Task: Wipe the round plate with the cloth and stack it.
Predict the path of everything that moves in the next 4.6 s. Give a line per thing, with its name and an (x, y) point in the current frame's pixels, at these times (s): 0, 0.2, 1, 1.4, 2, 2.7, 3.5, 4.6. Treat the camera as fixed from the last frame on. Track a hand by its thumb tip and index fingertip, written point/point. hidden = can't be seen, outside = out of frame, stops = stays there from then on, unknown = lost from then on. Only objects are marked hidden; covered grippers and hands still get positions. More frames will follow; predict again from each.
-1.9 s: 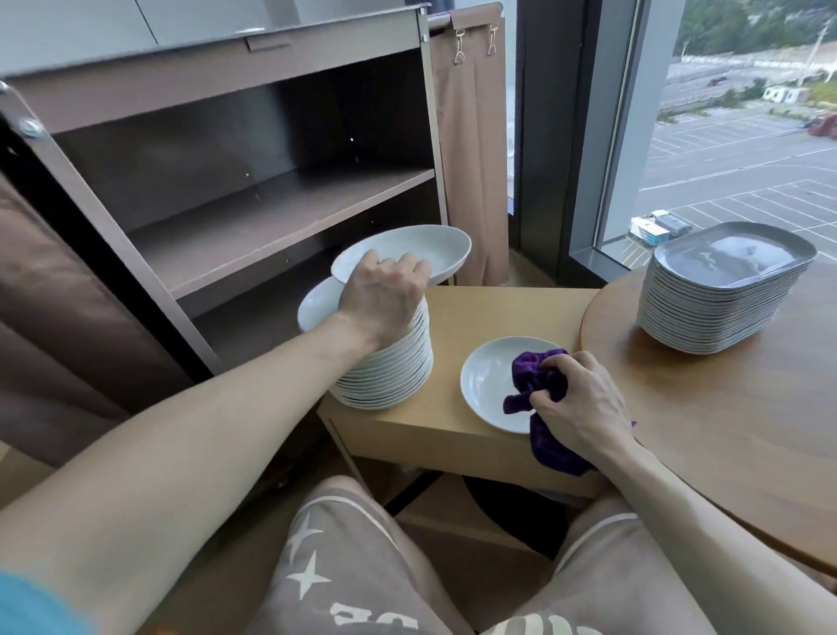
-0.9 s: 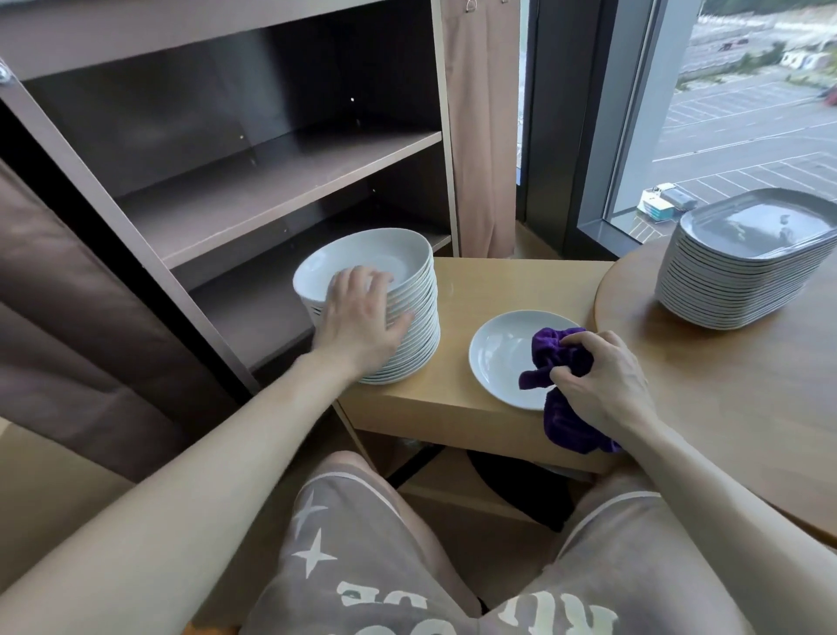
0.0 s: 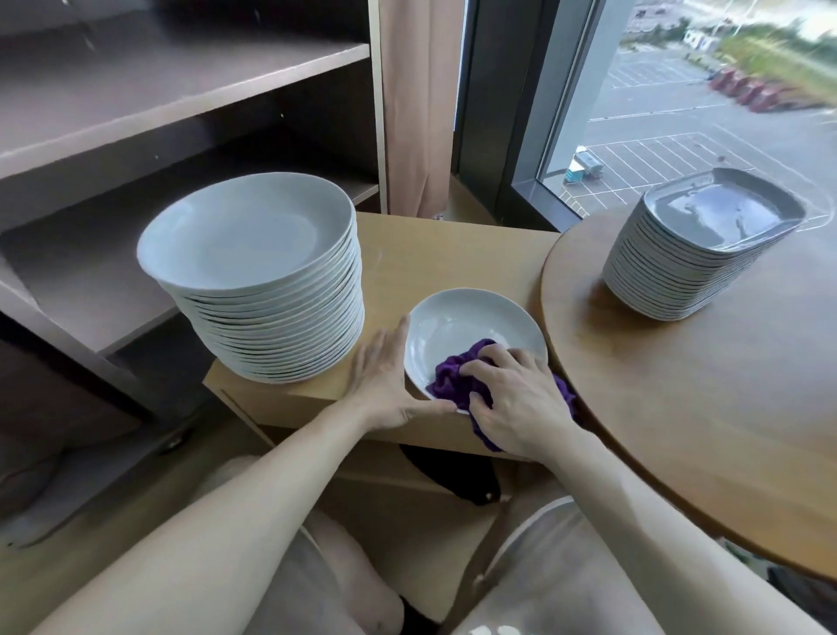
purple cloth: (484, 386) (492, 392) (531, 391) (492, 412) (489, 344) (529, 411) (510, 334) (479, 358)
right hand: (469, 389)/(460, 368) (444, 379)/(431, 363) (477, 352)/(496, 365) (444, 375)/(439, 373) (441, 308)/(449, 300) (468, 382)/(475, 383) (457, 303)/(461, 295) (417, 325)/(422, 322)

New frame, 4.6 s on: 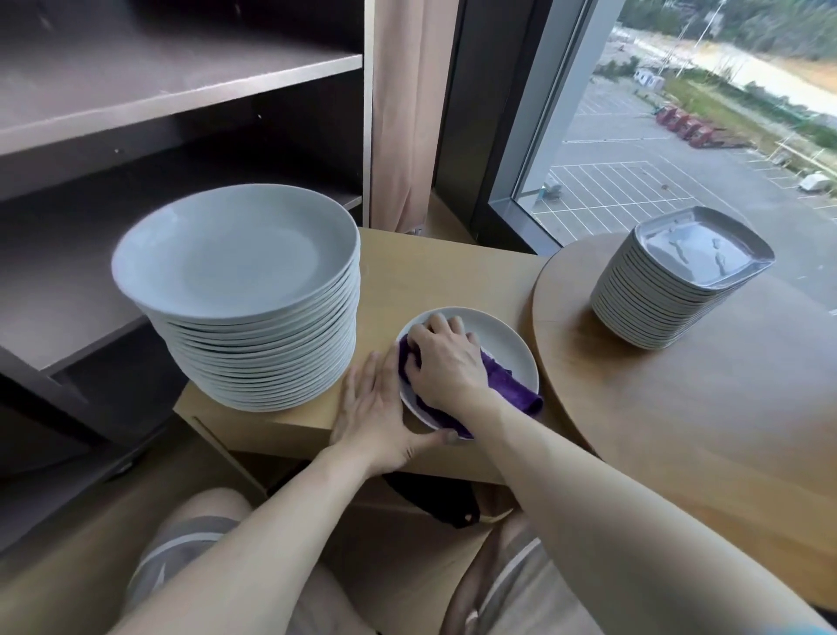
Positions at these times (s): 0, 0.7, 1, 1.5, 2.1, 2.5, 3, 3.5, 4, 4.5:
round white plate: (468, 371) (468, 371) (468, 371) (468, 371) (468, 371) (468, 371) (468, 371) (458, 361) (488, 257) (271, 191)
purple cloth: (473, 385) (525, 423) (499, 443) (474, 390) (508, 422) (495, 450) (526, 475) (528, 464) (531, 428) (460, 415)
left hand: (463, 431)/(393, 337) (457, 431)/(394, 338) (461, 430)/(391, 335) (459, 430)/(396, 337) (455, 428)/(393, 338) (458, 429)/(396, 337) (447, 437)/(427, 387) (444, 403)/(415, 373) (432, 323)/(395, 285) (219, 279)/(174, 264)
right hand: (410, 350)/(414, 346) (490, 382)/(490, 383) (447, 403)/(452, 406) (418, 347)/(422, 342) (471, 373)/(488, 373) (474, 406)/(486, 409) (505, 418)/(518, 423) (512, 401)/(523, 409) (522, 383)/(534, 381) (454, 340)/(468, 336)

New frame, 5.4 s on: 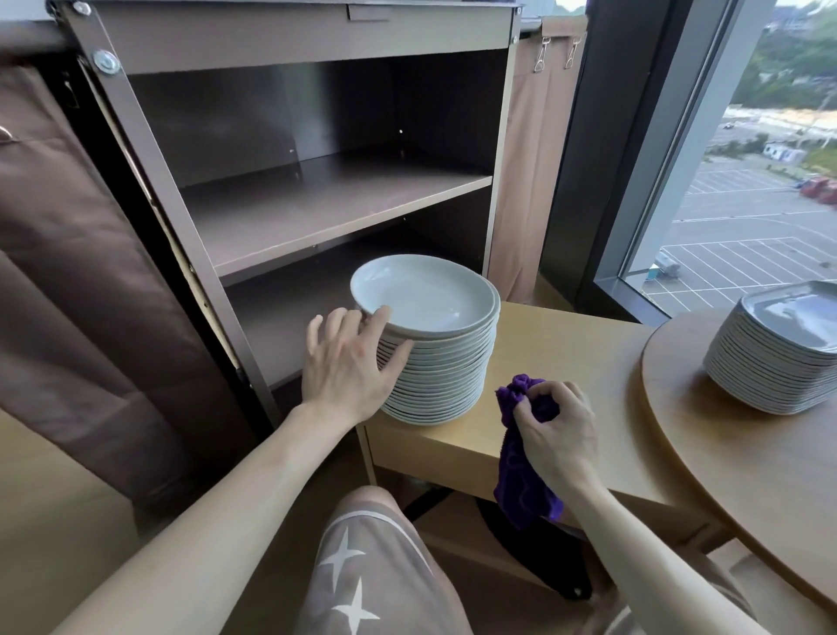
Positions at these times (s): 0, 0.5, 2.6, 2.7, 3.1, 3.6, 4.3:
round white plate: (424, 293) (427, 298) hidden (425, 302) (437, 291) (450, 281) (467, 248)
purple cloth: (523, 452) (511, 447) hidden (522, 352) (559, 413) (547, 401) (541, 381)
stack of round white plates: (429, 344) (429, 344) hidden (426, 330) (435, 326) (447, 317) (464, 285)
left hand: (406, 340)/(382, 312) (414, 394)/(339, 328) unknown
right hand: (520, 398)/(525, 402) (496, 401)/(500, 405) unknown

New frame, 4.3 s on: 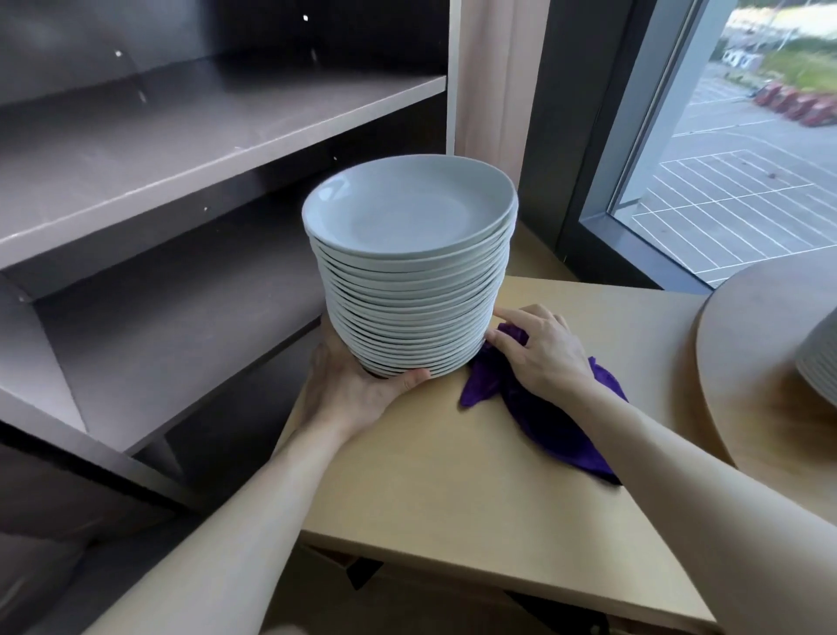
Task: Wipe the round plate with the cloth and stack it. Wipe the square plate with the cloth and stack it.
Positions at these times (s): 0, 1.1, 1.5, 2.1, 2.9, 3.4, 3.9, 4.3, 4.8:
round white plate: (409, 204) (407, 188) stops
purple cloth: (544, 403) (560, 376) (551, 440) (462, 470) (658, 522) outside outside outside outside
stack of round white plates: (412, 268) (403, 251) (415, 257) stops
left hand: (430, 372)/(350, 295) (421, 350)/(358, 287) (425, 349)/(350, 279) (339, 410)/(329, 372) (366, 441)/(354, 401) (603, 496)/(590, 439) (778, 450)/(769, 388) (815, 447)/(761, 368) outside/(799, 333)
right hand: (490, 324)/(491, 305) (470, 326)/(490, 295) (469, 396)/(485, 380) (405, 410)/(416, 395) (571, 442)/(598, 416) (683, 549)/(684, 504) outside outside outside

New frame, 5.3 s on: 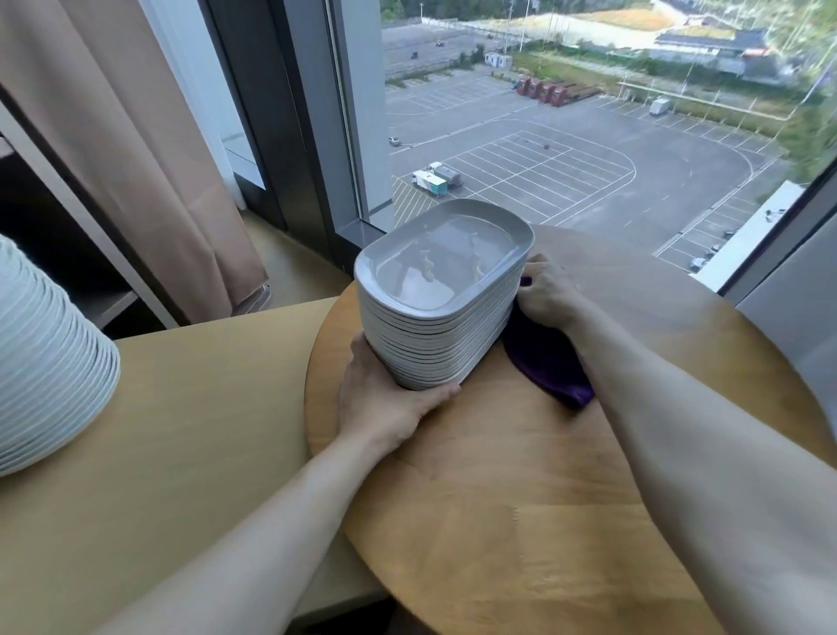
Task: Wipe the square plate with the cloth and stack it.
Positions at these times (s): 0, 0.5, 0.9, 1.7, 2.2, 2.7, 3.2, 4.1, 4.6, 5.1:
purple cloth: (545, 351) (525, 449) (514, 459) (514, 459) (514, 459) (514, 459) (514, 459) (490, 436) (496, 439) (480, 472)
stack of rounded rectangular plates: (441, 293) (381, 351) (365, 362) (333, 380) (268, 427) (76, 503) (96, 541) (202, 509) stops
left hand: (461, 387)/(379, 334) (343, 470)/(305, 373) (342, 492)/(297, 377) (308, 506)/(263, 410) (237, 577)/(196, 447) outside/(14, 589) outside/(46, 581) (155, 615)/(119, 514) (120, 632)/(17, 456) (112, 631)/(27, 464)
right hand: (500, 286)/(491, 281) (484, 366)/(470, 368) (488, 319)/(456, 304) (405, 290)/(383, 333) (360, 319)/(327, 352) (184, 377)/(149, 409) (190, 444)/(173, 461) (481, 422)/(490, 384) (482, 431)/(541, 382) (430, 423)/(453, 369)

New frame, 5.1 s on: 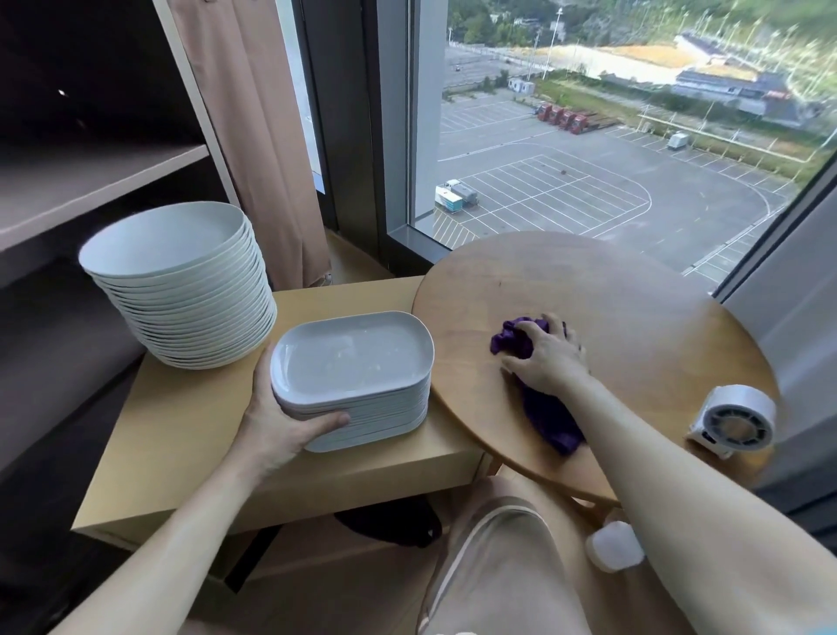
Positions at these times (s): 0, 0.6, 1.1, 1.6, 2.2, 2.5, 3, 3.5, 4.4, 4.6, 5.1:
purple cloth: (539, 382) (528, 392) (452, 352) (333, 350) (234, 402) (142, 494) (181, 455) (181, 445) (277, 475) (276, 445) (272, 476)
left hand: (350, 422)/(291, 337) (278, 362)/(226, 334) (433, 253)/(413, 265) (292, 257)/(308, 264) (207, 317)/(216, 324) (153, 273)/(178, 329) (189, 332)/(152, 324) (252, 272)/(238, 294) (248, 339)/(279, 309) (251, 284)/(285, 260) (220, 339)/(238, 316)
right hand: (502, 355)/(516, 324) (535, 347)/(524, 323) (470, 331)/(434, 250) (387, 293)/(398, 314) (329, 229)/(328, 243) (351, 290)/(345, 295) (419, 325)/(365, 327) (282, 355)/(281, 344) (336, 298)/(328, 304) (281, 379)/(269, 320) (320, 343)/(298, 342)

